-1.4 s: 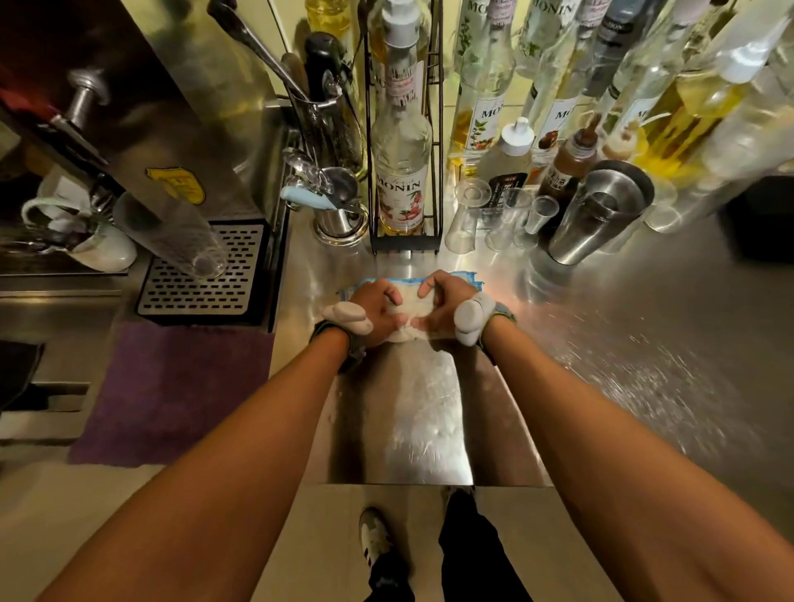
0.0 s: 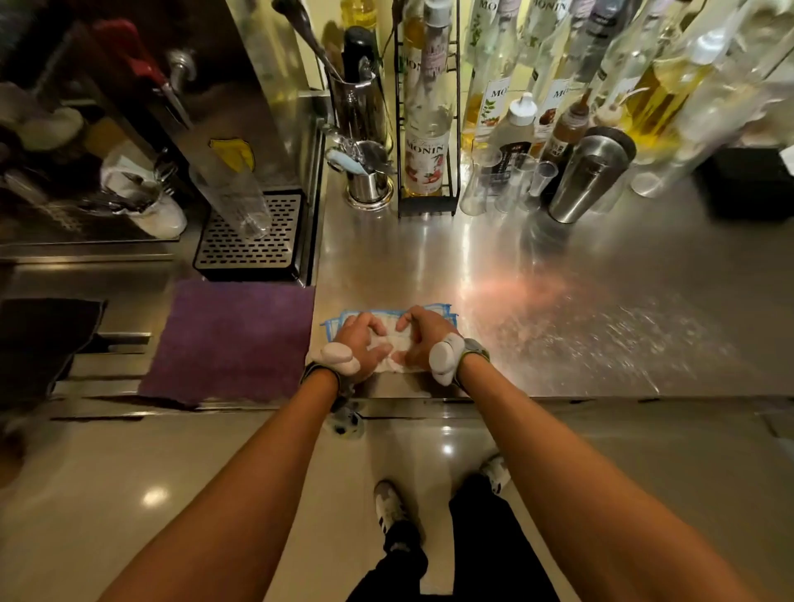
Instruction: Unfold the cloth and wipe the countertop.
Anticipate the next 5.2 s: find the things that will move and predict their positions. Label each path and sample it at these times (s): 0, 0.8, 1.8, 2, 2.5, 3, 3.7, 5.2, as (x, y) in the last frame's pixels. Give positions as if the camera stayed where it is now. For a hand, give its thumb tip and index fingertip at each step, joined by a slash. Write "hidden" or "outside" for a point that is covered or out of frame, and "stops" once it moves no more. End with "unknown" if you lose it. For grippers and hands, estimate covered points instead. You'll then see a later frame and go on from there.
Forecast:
beige cloth with blue trim: (391, 335) (540, 294) (613, 307) (613, 308) (619, 309) (648, 282) (688, 268) (682, 266)
left hand: (387, 347)/(380, 333) (534, 299)/(523, 289) (576, 306)/(569, 300) (584, 318)/(557, 308) (582, 325)/(565, 318) (606, 267)/(595, 268) (647, 215)/(658, 197) (675, 215)/(658, 232)
right hand: (393, 357)/(400, 328) (540, 313)/(549, 287) (645, 298)/(653, 290) (655, 307)/(661, 303) (660, 315)/(665, 320) (702, 261)/(710, 287) (741, 244)/(745, 227) (708, 236)/(715, 253)

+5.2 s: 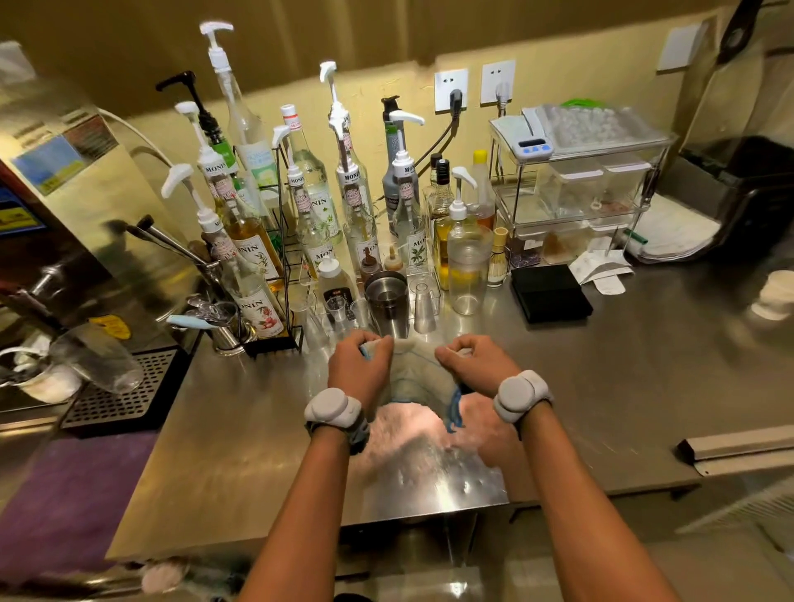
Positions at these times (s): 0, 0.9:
beige cloth with blue trim: (416, 376) (470, 372)
left hand: (389, 335)/(384, 350) (454, 362)/(443, 364)
right hand: (436, 348)/(445, 361) (484, 352)/(480, 355)

